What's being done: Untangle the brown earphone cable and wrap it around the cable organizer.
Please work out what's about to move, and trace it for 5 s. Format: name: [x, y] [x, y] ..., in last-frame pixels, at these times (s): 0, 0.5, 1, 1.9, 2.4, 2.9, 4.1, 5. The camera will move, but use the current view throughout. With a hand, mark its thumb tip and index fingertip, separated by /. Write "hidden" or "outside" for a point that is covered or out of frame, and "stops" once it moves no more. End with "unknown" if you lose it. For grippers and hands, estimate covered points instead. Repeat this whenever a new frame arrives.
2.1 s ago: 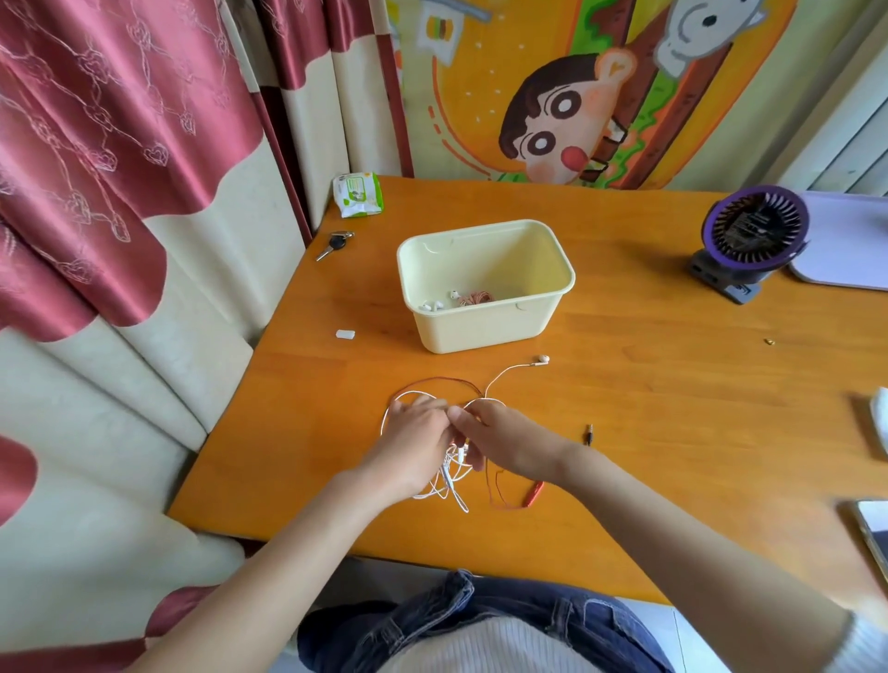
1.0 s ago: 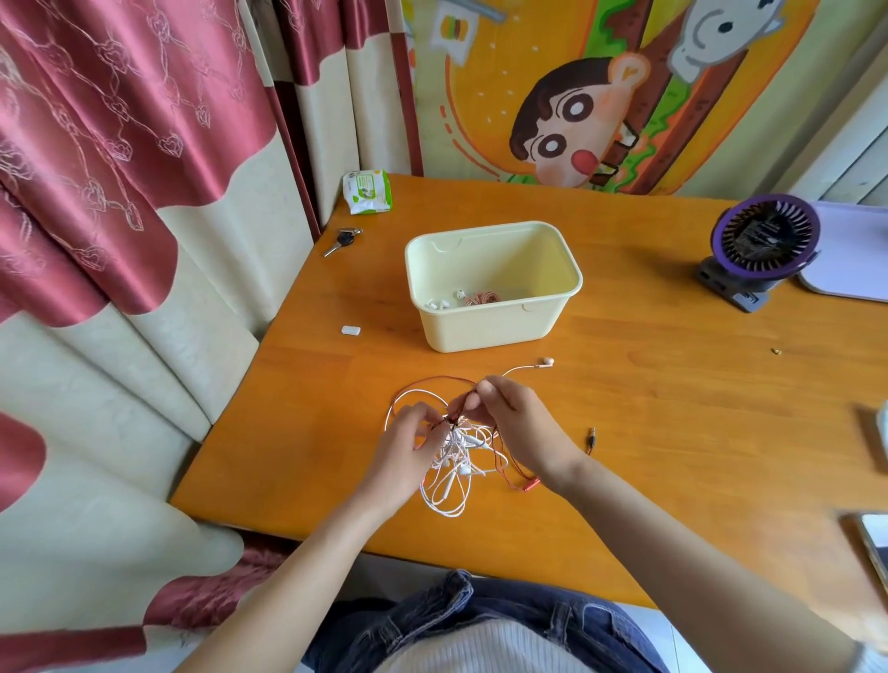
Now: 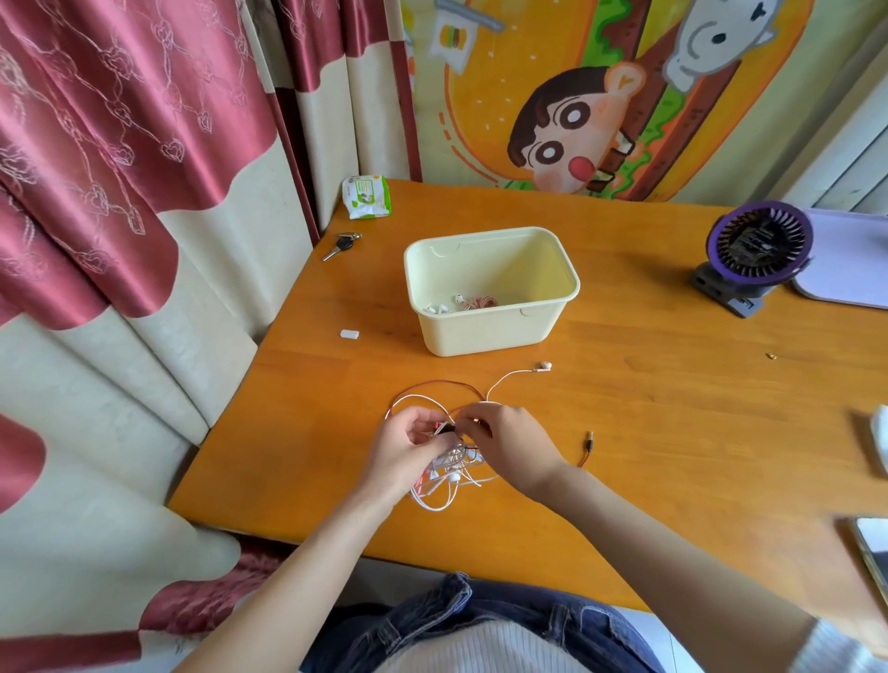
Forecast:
brown earphone cable: [451, 427] [455, 433] [450, 428] [512, 432] [501, 443] [485, 420] [508, 430] [475, 430]
bunch of pink cable organizers: [422, 480] [422, 478] [419, 474] [435, 492] [432, 471] [431, 476] [442, 476] [423, 479]
left hand: [458, 431]/[449, 416] [443, 442]/[445, 427] [422, 425]/[438, 422] [469, 426]/[466, 422] [459, 422]/[452, 439] [455, 411]/[460, 434] [445, 446]/[442, 456] [386, 421]/[388, 451]
right hand: [464, 419]/[455, 430] [456, 428]/[456, 433] [461, 428]/[457, 432] [484, 383]/[488, 394] [467, 428]/[475, 452] [471, 407]/[478, 428] [486, 385]/[476, 400] [483, 437]/[482, 444]

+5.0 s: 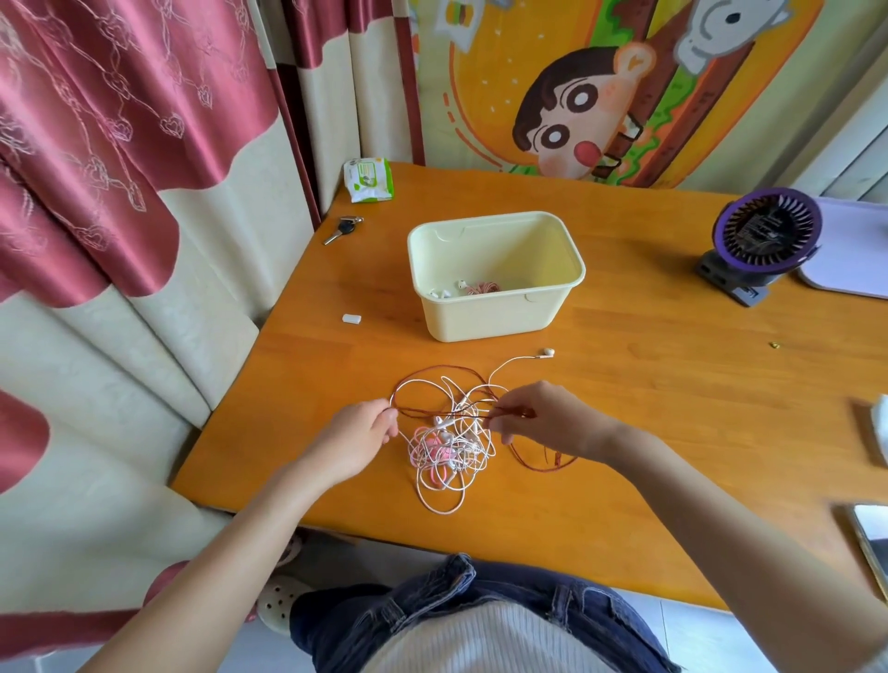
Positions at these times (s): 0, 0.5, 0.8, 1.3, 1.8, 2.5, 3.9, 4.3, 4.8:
brown earphone cable: [479, 413] [503, 421] [471, 398] [411, 398] [434, 416] [400, 379] [389, 365] [377, 404] [413, 431]
left hand: [389, 405]/[392, 434] [457, 400]/[472, 420] [407, 367]/[425, 388] [372, 337]/[374, 320] [431, 401]/[451, 428] [380, 337]/[410, 306] [358, 318]/[370, 284] [379, 343]/[405, 348] [418, 374]/[447, 371]
right hand: [487, 421]/[486, 428] [465, 394]/[453, 397] [511, 379]/[504, 389] [475, 414]/[472, 429] [454, 390]/[455, 408] [452, 390]/[437, 406] [457, 402]/[454, 429] [442, 401]/[439, 431] [481, 332]/[477, 353]

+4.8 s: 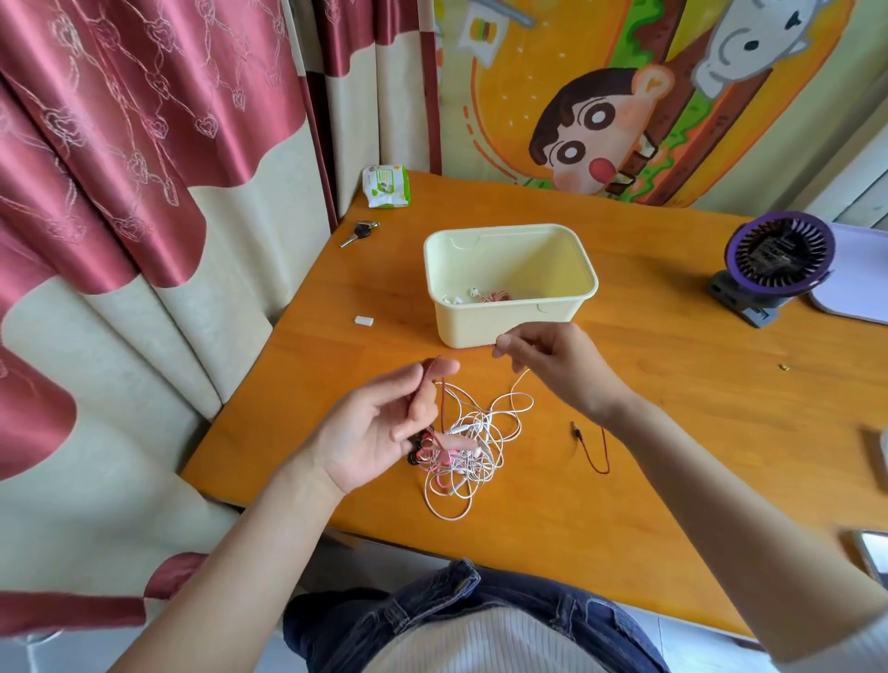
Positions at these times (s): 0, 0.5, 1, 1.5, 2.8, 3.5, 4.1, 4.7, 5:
brown earphone cable: [426, 430] [398, 364] [443, 420] [433, 389] [439, 480] [447, 461] [445, 450] [430, 464] [422, 481]
left hand: [435, 374]/[463, 373] [384, 310]/[403, 289] [449, 403]/[472, 426] [408, 331]/[452, 320] [464, 437]/[459, 461] [445, 410]/[439, 422] [417, 399]/[434, 406] [408, 426]/[430, 451] [405, 438]/[424, 458]
right hand: [495, 337]/[491, 358] [449, 421]/[449, 444] [461, 381]/[456, 405] [468, 383]/[464, 407] [447, 444]/[436, 428] [456, 413]/[456, 409] [456, 417]/[466, 452] [439, 425]/[448, 454] [425, 441]/[431, 458]

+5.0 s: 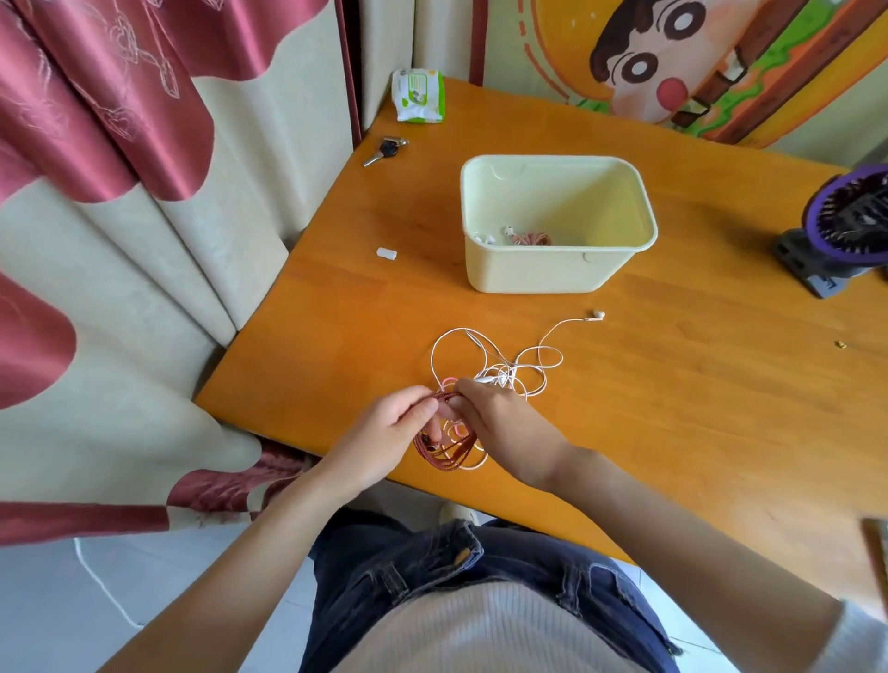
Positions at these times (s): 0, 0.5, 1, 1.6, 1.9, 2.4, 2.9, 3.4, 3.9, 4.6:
brown earphone cable: [445, 437] [385, 410] [396, 391] [442, 401] [432, 404] [387, 396] [398, 394] [397, 414] [365, 373] [393, 403]
white earphones: [502, 375] [502, 375] [519, 367] [515, 372] [516, 373] [507, 393] [492, 359] [492, 365] [501, 363] [510, 355]
bunch of pink cable organizers: [452, 413] [452, 413] [492, 403] [468, 389] [459, 398] [414, 393] [420, 393] [414, 375] [386, 368] [410, 365]
left hand: [430, 391]/[449, 414] [363, 378]/[378, 400] [406, 392]/[401, 402] [479, 396]/[470, 394] [463, 408]/[449, 407] [421, 396]/[411, 397] [427, 399]/[421, 396] [422, 379]/[422, 384] [387, 366]/[382, 376] [416, 352]/[411, 377]
right hand: [450, 395]/[455, 414] [465, 405]/[448, 396] [491, 402]/[493, 375] [477, 399]/[481, 412] [467, 407]/[471, 403] [514, 389]/[513, 376] [441, 391]/[438, 403] [429, 399]/[435, 365] [487, 398]/[479, 410] [410, 389]/[413, 347]

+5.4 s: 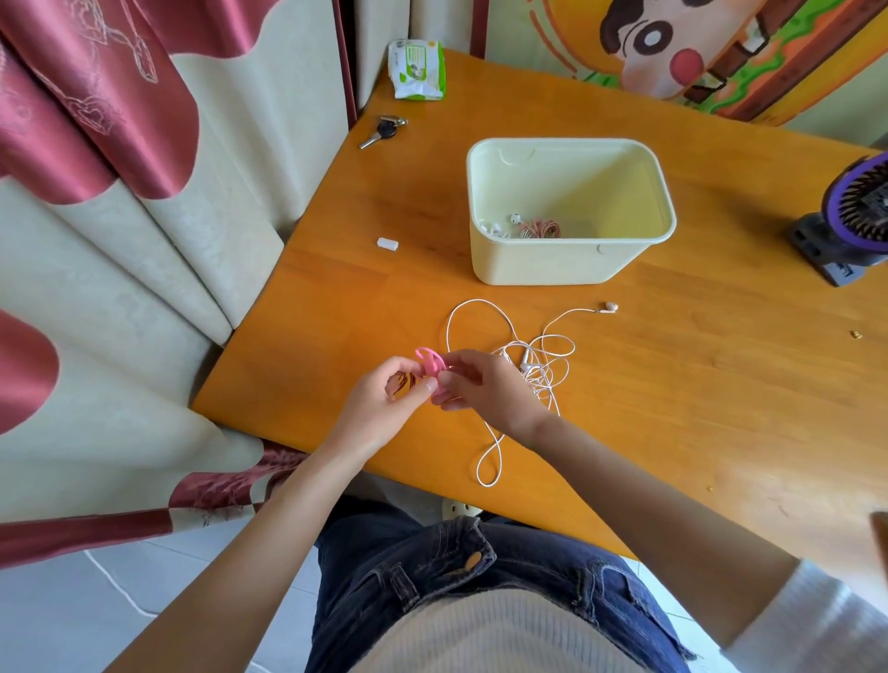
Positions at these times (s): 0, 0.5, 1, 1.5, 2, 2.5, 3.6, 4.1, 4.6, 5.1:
brown earphone cable: [400, 386] [394, 387] [403, 417] [402, 419] [351, 396] [374, 372] [337, 380] [368, 378] [406, 375] [396, 374]
bunch of pink cable organizers: [431, 364] [423, 361] [428, 366] [407, 365] [430, 386] [426, 395] [404, 371] [404, 355] [403, 367] [403, 381]
single pink cable organizer: hidden hidden hidden [458, 362] [466, 363] [452, 387] [466, 376] [467, 362] [435, 370] [444, 398]
left hand: [432, 374]/[430, 370] [433, 377]/[425, 384] [421, 372]/[430, 380] [385, 358]/[403, 374] [419, 386]/[420, 392] [411, 379]/[419, 386] [423, 375]/[392, 353] [425, 337]/[429, 333] [434, 364]/[436, 370] [428, 365]/[429, 373]
right hand: [440, 376]/[432, 368] [431, 374]/[430, 365] [442, 374]/[430, 364] [473, 355]/[463, 371] [477, 340]/[464, 350] [432, 386]/[441, 406] [468, 367]/[452, 382] [469, 353]/[456, 374] [444, 393]/[428, 374] [465, 415]/[448, 396]

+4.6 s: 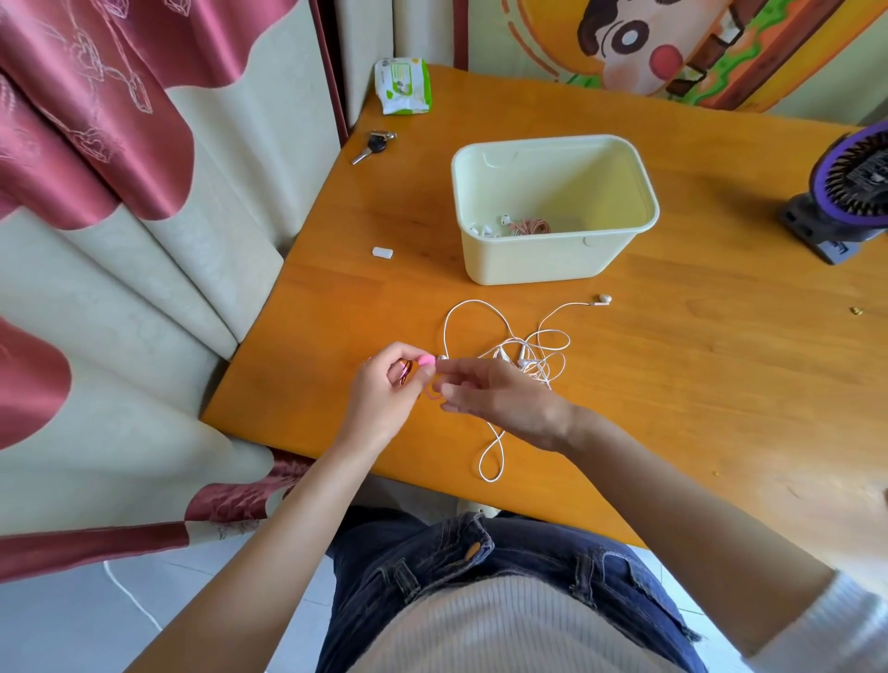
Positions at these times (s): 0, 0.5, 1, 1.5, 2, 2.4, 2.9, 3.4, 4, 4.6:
brown earphone cable: [401, 373] [391, 372] [428, 396] [446, 414] [464, 391] [472, 377] [473, 384] [477, 379] [461, 402] [458, 412]
bunch of pink cable organizers: [388, 357] [387, 369] [386, 383] stops
single pink cable organizer: [429, 366] [440, 393] [482, 345] [469, 360] [492, 348] [496, 341] [506, 353] [510, 343] [480, 387] [454, 424]
left hand: [428, 361]/[430, 367] [421, 362]/[423, 370] [421, 368]/[429, 356] [438, 366]/[440, 368] [478, 401]/[473, 400] [487, 384]/[500, 401] [475, 394]/[484, 411] [469, 386]/[464, 404] [441, 417]/[466, 402] [447, 399]/[452, 375]
right hand: [438, 388]/[423, 371] [461, 409]/[444, 392] [484, 352]/[468, 364] [448, 368]/[457, 383] [478, 350]/[479, 360] [483, 344]/[489, 354] [479, 362]/[481, 370] [487, 352]/[493, 368] [466, 381]/[465, 419] [466, 411]/[471, 426]

